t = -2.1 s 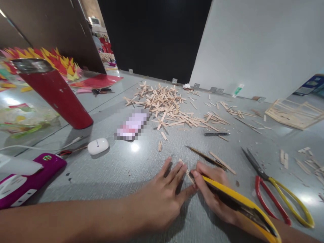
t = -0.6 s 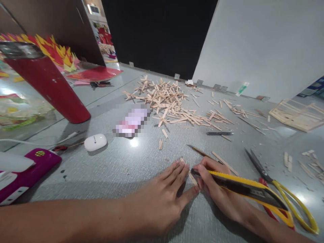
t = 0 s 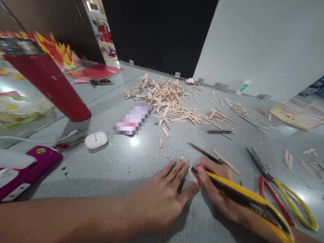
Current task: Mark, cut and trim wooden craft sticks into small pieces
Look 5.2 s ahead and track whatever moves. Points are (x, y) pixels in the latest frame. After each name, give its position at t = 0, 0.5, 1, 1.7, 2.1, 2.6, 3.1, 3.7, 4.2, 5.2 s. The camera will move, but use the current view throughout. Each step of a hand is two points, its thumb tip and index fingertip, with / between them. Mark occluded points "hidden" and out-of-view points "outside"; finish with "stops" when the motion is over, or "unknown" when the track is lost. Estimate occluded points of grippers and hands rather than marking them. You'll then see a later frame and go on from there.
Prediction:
yellow utility knife: (243, 198) (245, 202) (247, 198) (244, 183) (239, 170) (239, 173) (239, 175) (242, 200) (247, 203) (241, 192)
left hand: (181, 205)/(200, 180) (179, 205)/(200, 179) (177, 205)/(200, 180) (174, 207)/(200, 184) (168, 211)/(198, 187) (172, 210)/(198, 186) (175, 210)/(198, 186) (178, 206)/(198, 183) (178, 205)/(198, 182) (177, 210)/(200, 181)
right hand: (197, 167)/(206, 186) (196, 170)/(205, 186) (198, 169)/(207, 186) (198, 167)/(206, 184) (197, 160)/(201, 172) (199, 160)/(204, 175) (198, 162)/(205, 177) (199, 168)/(206, 184) (199, 170)/(208, 188) (202, 166)/(208, 184)

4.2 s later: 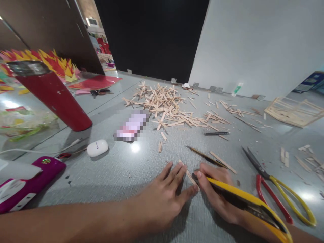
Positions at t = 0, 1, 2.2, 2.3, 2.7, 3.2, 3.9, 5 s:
yellow utility knife: (242, 200) (235, 189) (238, 197) (240, 198) (241, 187) (236, 185) (238, 189) (235, 191)
right hand: (196, 171)/(206, 189) (198, 167)/(205, 184) (196, 171)/(202, 187) (195, 172)/(203, 188) (196, 167)/(204, 189) (194, 166)/(201, 185) (195, 165)/(203, 184) (196, 168)/(204, 184)

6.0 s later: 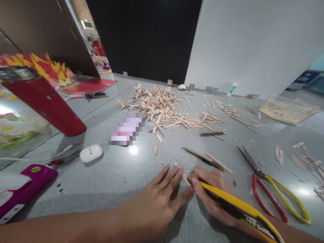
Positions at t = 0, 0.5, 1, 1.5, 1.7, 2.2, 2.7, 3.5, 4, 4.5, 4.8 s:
yellow utility knife: (237, 208) (235, 210) (237, 200) (239, 195) (238, 190) (238, 196) (237, 186) (246, 202) (247, 204) (247, 195) (241, 182)
wooden craft stick: (185, 177) (184, 176) (185, 176) (186, 174) (186, 177) (182, 176) (183, 174) (186, 174) (191, 180) (201, 149) (193, 157)
left hand: (173, 217)/(195, 185) (175, 211)/(191, 184) (177, 211)/(188, 185) (176, 207)/(188, 181) (176, 207)/(187, 182) (178, 205)/(187, 182) (178, 201)/(186, 177) (173, 194)/(175, 170) (175, 193)/(176, 172) stops
right hand: (192, 178)/(199, 193) (192, 180)/(197, 192) (192, 175)/(201, 190) (195, 171)/(205, 191) (195, 172)/(204, 188) (193, 173)/(203, 189) (193, 168)/(204, 185) (201, 177)/(201, 188) (196, 177)/(205, 192) (207, 164)/(207, 161) (206, 166)/(200, 164)

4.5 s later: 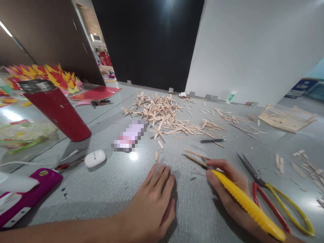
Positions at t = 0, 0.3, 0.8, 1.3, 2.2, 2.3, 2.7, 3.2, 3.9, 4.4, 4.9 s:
yellow utility knife: (245, 202) (239, 188) (234, 174) (228, 165) (231, 168) (231, 168) (232, 177) (235, 187) (227, 185) (230, 189) (227, 187)
wooden craft stick: (197, 155) (191, 163) (188, 168) (193, 181) (193, 181) (193, 181) (193, 181) (193, 181) (188, 185) (188, 190) (188, 190)
left hand: (176, 200)/(176, 179) (176, 200)/(176, 179) (176, 200)/(176, 182) (173, 213)/(184, 209) (166, 195)/(190, 185) (175, 207)/(198, 207) (172, 198)/(196, 195) (170, 193)/(188, 183) (174, 227)/(191, 196) (174, 227)/(192, 195) (175, 225)/(196, 196)
right hand: (206, 171)/(206, 167) (205, 172)/(199, 170) (206, 168)/(199, 168) (206, 163)/(202, 168) (205, 166)/(202, 170) (206, 166)/(202, 171) (203, 175)/(200, 178) (201, 180)/(196, 181) (193, 179)/(197, 192) (194, 179)/(196, 192) (191, 179)/(190, 188)

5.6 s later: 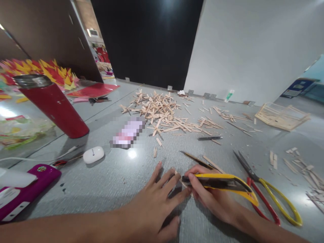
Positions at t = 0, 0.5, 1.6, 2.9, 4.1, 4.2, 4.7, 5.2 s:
yellow utility knife: (221, 183) (222, 187) (227, 196) (224, 191) (224, 190) (225, 192) (227, 200) (229, 208)
left hand: (172, 219)/(192, 191) (176, 220)/(191, 191) (180, 223)/(195, 190) (179, 222)/(195, 189) (179, 226)/(195, 192) (180, 226)/(196, 191) (180, 223)/(198, 188) (180, 221)/(198, 188)
right hand: (187, 175)/(187, 186) (189, 176)/(187, 184) (192, 177)/(196, 194) (189, 178)/(190, 191) (191, 178)/(193, 192) (191, 178)/(192, 193) (189, 179)/(193, 193) (191, 183)/(195, 196)

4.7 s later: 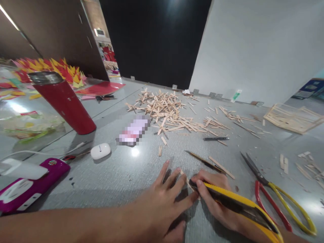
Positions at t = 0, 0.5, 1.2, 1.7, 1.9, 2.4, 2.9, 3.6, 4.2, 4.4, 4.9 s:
yellow utility knife: (236, 204) (236, 211) (242, 213) (246, 209) (246, 209) (248, 206) (242, 211) (249, 163) (248, 156) stops
wooden craft stick: (189, 185) (190, 184) (190, 184) (189, 185) (188, 185) (188, 185) (186, 184) (185, 182) (191, 179) (185, 177) (186, 183)
dark pencil: (205, 162) (205, 162) (205, 162) (205, 162) (205, 162) (205, 162) (205, 162) (205, 162) (210, 152) (211, 155) (205, 178)
left hand: (186, 223)/(204, 189) (186, 222)/(204, 189) (185, 220)/(203, 191) (185, 219)/(198, 194) (184, 221)/(197, 194) (184, 219)/(196, 193) (182, 217)/(192, 196) (175, 184)/(174, 184) (175, 182)/(177, 188) (178, 181)/(181, 184) (178, 183)/(180, 188)
right hand: (196, 179)/(199, 194) (197, 184)/(201, 197) (198, 188)/(200, 199) (200, 185)/(197, 192) (200, 185)/(197, 192) (198, 182)/(197, 190) (206, 178)/(196, 176) (241, 144)/(228, 144) (216, 156)/(212, 158) (214, 157)/(213, 162) (210, 181)/(212, 190)

